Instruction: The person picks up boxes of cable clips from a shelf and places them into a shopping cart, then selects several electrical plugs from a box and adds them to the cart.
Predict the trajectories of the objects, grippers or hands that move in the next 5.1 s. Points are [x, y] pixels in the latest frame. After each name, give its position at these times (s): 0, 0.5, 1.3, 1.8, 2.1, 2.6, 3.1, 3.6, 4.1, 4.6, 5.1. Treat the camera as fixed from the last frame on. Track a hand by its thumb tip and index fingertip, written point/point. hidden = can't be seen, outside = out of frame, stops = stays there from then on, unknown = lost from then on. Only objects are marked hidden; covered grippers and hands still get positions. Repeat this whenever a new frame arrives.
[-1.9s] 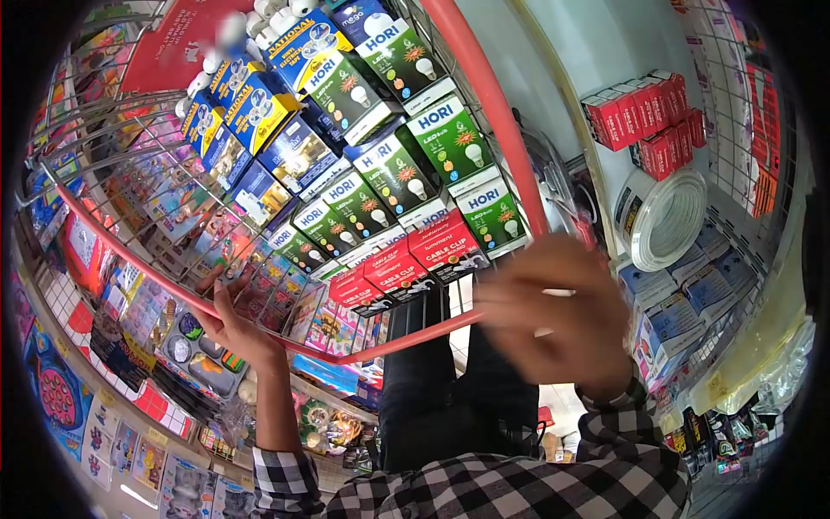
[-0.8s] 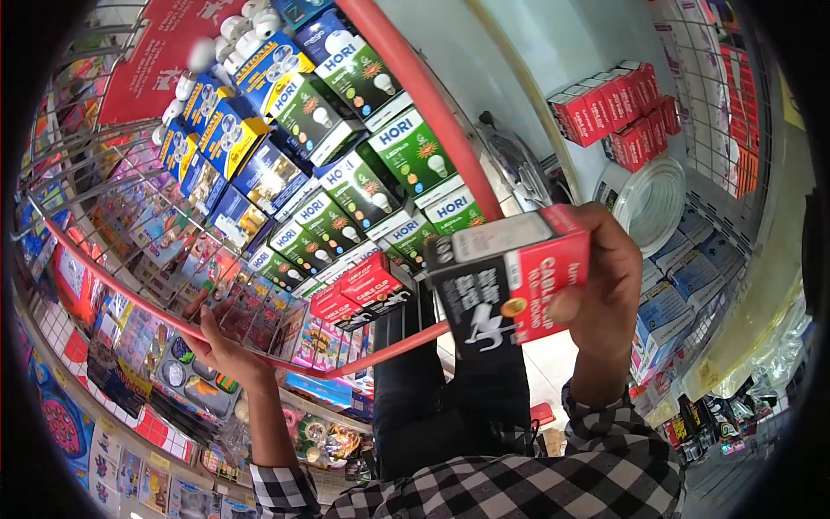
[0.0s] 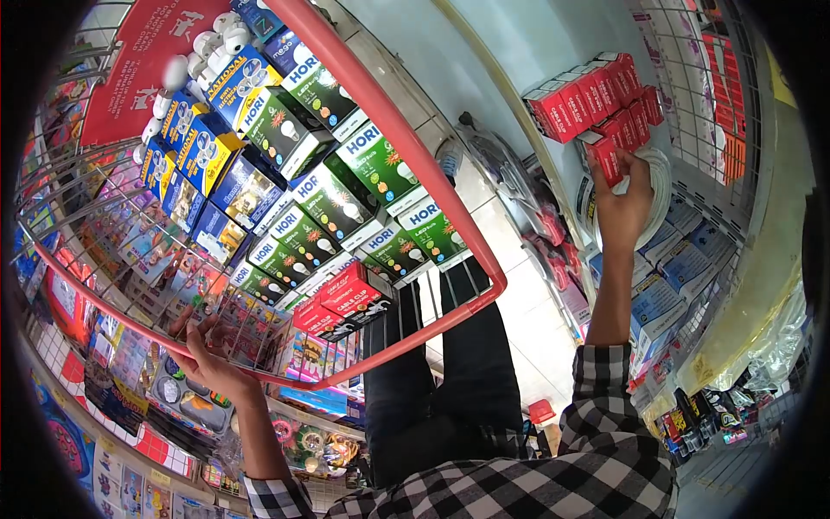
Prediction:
red and black cable clip box: [355, 293] [355, 293] [342, 296] [347, 315] [397, 346] [579, 195] [587, 169] [579, 163] stops
red and black cable clip box: [322, 318] [322, 318] [322, 318] [322, 318] [322, 318] [322, 318] [322, 318] [322, 318] [322, 318] [305, 320] [441, 409]
right hand: [595, 163]/[617, 152] [588, 156]/[610, 145] [357, 317]/[331, 286] [375, 311]/[343, 286] [429, 390]/[433, 294] [601, 215]/[614, 178] [581, 180]/[604, 164] [575, 171]/[597, 160] [614, 197]/[641, 188] [331, 336]/[314, 301] [476, 442]/[476, 372]

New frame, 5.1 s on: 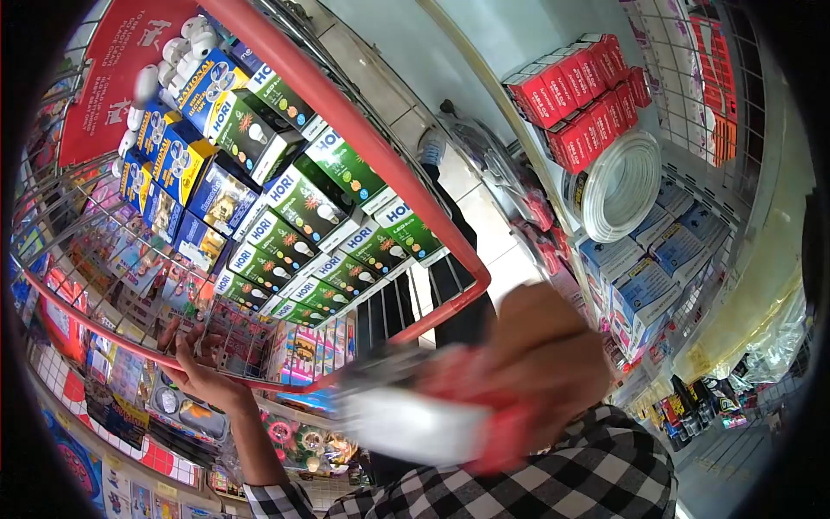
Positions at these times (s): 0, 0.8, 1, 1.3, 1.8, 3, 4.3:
red-rimmed wire shopping cart: [249, 218] [247, 216] [248, 219] [248, 218] [249, 220] [150, 266] [74, 182]
red and black cable clip box: [428, 413] [568, 165] [567, 162] [565, 156] [558, 153] hidden hidden
left hand: [174, 341]/[168, 328] [175, 339]/[168, 328] [175, 340]/[169, 328] [175, 341]/[169, 328] [176, 340]/[169, 329] [173, 356]/[167, 346] [108, 325]/[130, 311]
right hand: [460, 452]/[453, 385] [566, 175]/[586, 158] [566, 171]/[586, 154] [565, 168]/[584, 152] [554, 160]/[578, 147] [491, 249]/[501, 189] [158, 75]/[228, 48]

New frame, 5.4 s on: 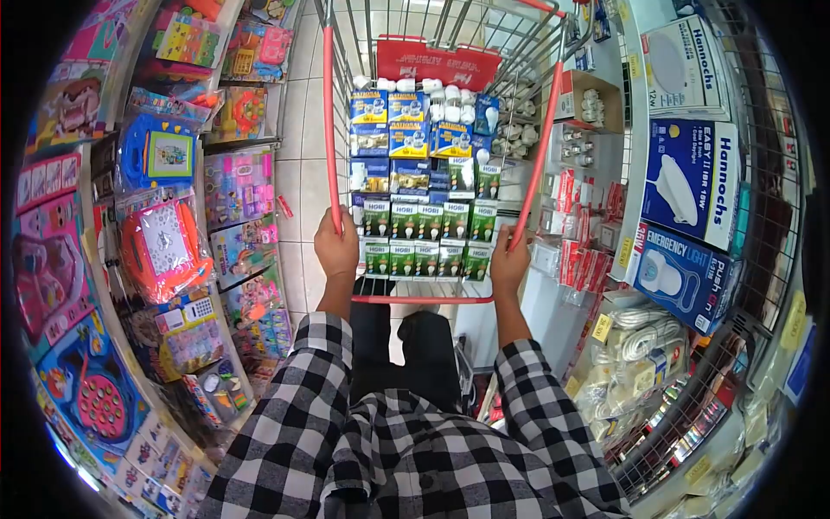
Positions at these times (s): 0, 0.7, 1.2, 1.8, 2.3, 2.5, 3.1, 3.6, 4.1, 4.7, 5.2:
red-rimmed wire shopping cart: [428, 158] [433, 85] [461, 53] [475, 5] [487, 28] [486, 37] [487, 50] [484, 53] [485, 49] stops
white electrical plug socket: hidden hidden hidden hidden [495, 38] [508, 20] [589, 82] [577, 129] [576, 131] [576, 131] hidden
left hand: [344, 211]/[344, 212] [357, 126]/[355, 126] [397, 82]/[393, 85] outside outside outside outside outside outside outside outside
right hand: [504, 227]/[506, 232] [514, 149]/[515, 157] [535, 116]/[531, 124] [496, 14]/[506, 12] [489, 36]/[501, 34] [506, 13]/[520, 19] [600, 83]/[591, 81] [573, 129]/[583, 129] [570, 132]/[581, 127] [571, 131]/[579, 126] [585, 124]/[587, 126]

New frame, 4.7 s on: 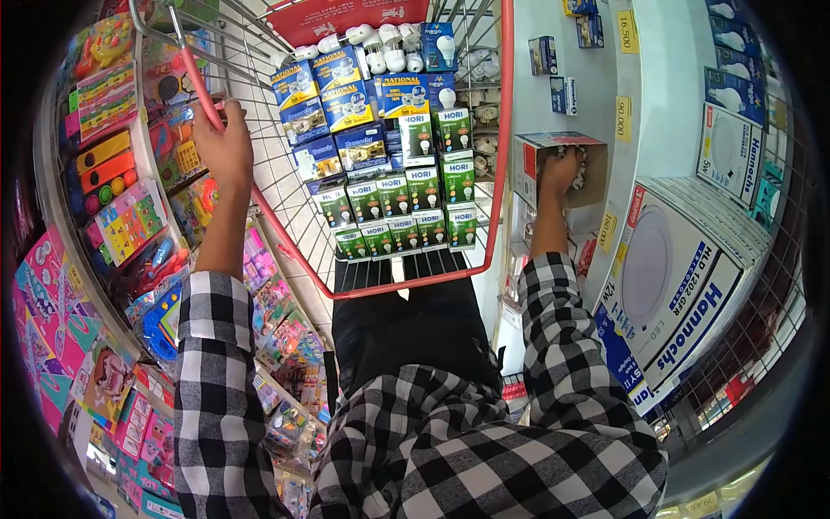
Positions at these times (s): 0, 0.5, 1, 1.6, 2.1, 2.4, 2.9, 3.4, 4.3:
red-rimmed wire shopping cart: [376, 130] [373, 127] [356, 120] [338, 122] [348, 120] [353, 119] [365, 121] [375, 124] [375, 123]
white electrical plug socket: hidden hidden [389, 37] [387, 36] [387, 34] [405, 49] [451, 125] [533, 172] [557, 158]
right hand: [553, 156]/[566, 143] [569, 155]/[575, 154] [386, 47]/[397, 25] [390, 46]/[399, 48] [393, 47]/[398, 46] [420, 68]/[414, 72] [457, 157]/[466, 86] [541, 190]/[549, 149] [550, 164]/[567, 157]

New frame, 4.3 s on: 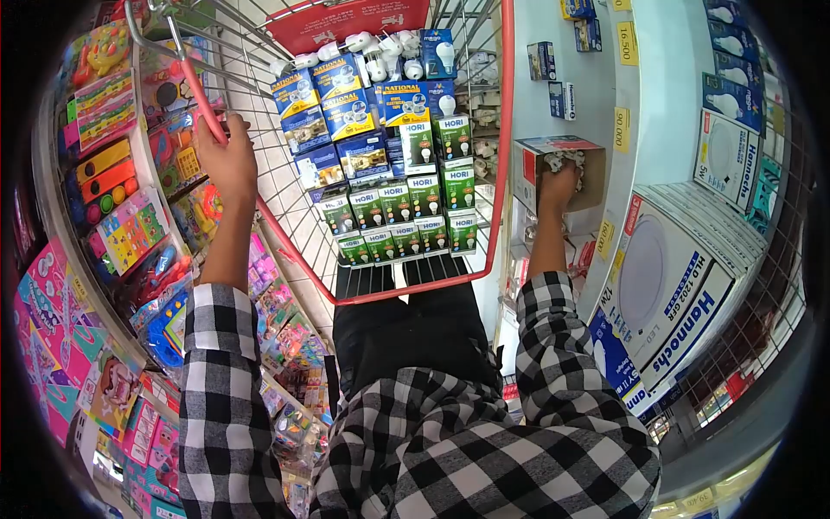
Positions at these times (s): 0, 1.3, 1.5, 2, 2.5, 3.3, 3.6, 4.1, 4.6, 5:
red-rimmed wire shopping cart: [376, 134] [376, 133] [376, 133] [369, 132] [362, 130] [357, 135] [365, 136] [378, 138] [377, 132] [379, 130]
white electrical plug socket: hidden hidden hidden [385, 45] [385, 44] [400, 163] [416, 193] [523, 222] [558, 181] [551, 177]
left hand: [231, 111]/[225, 115] [232, 115]/[229, 119] [233, 115]/[227, 116] [231, 115]/[225, 112] [232, 119]/[226, 113] [243, 118]/[232, 108] stops
right hand: [548, 168]/[566, 161] [548, 163]/[561, 161] [547, 165]/[560, 160] [567, 147]/[566, 150] [380, 53]/[388, 29] [425, 157]/[393, 147] [456, 190]/[401, 173] [537, 244]/[536, 211] [553, 181]/[572, 175] [547, 181]/[559, 181]

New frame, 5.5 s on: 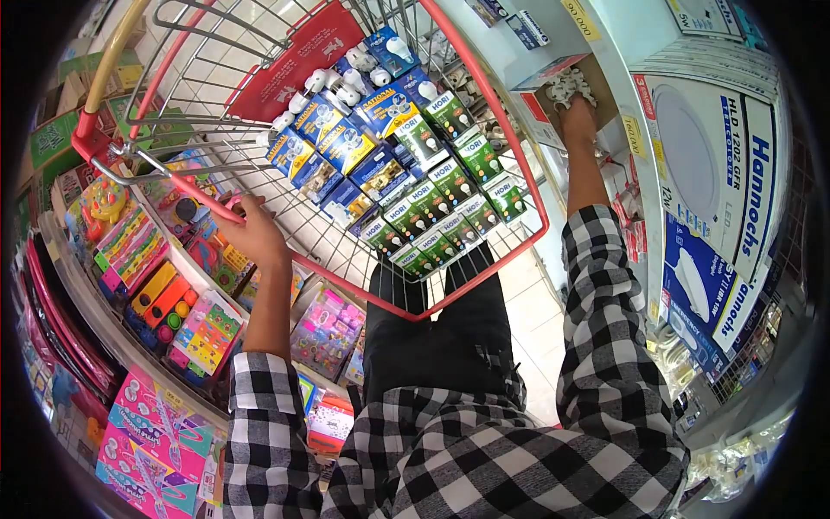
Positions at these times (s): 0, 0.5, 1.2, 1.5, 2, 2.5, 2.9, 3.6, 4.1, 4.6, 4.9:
red-rimmed wire shopping cart: [372, 147] [373, 146] [371, 150] [358, 151] [358, 154] [358, 155] [354, 154] [366, 151] stops
white electrical plug socket: hidden hidden [346, 94] [346, 94] [341, 91] [340, 92] [410, 121] [591, 140] [581, 116] stops
right hand: [557, 106]/[572, 100] [563, 109]/[573, 101] [573, 115]/[582, 100] [549, 116]/[550, 105] [337, 101]/[350, 84] [336, 97]/[349, 76] [439, 120]/[411, 97] [586, 149]/[602, 137] [581, 120]/[590, 102] [586, 117]/[592, 98] [587, 115]/[590, 97]

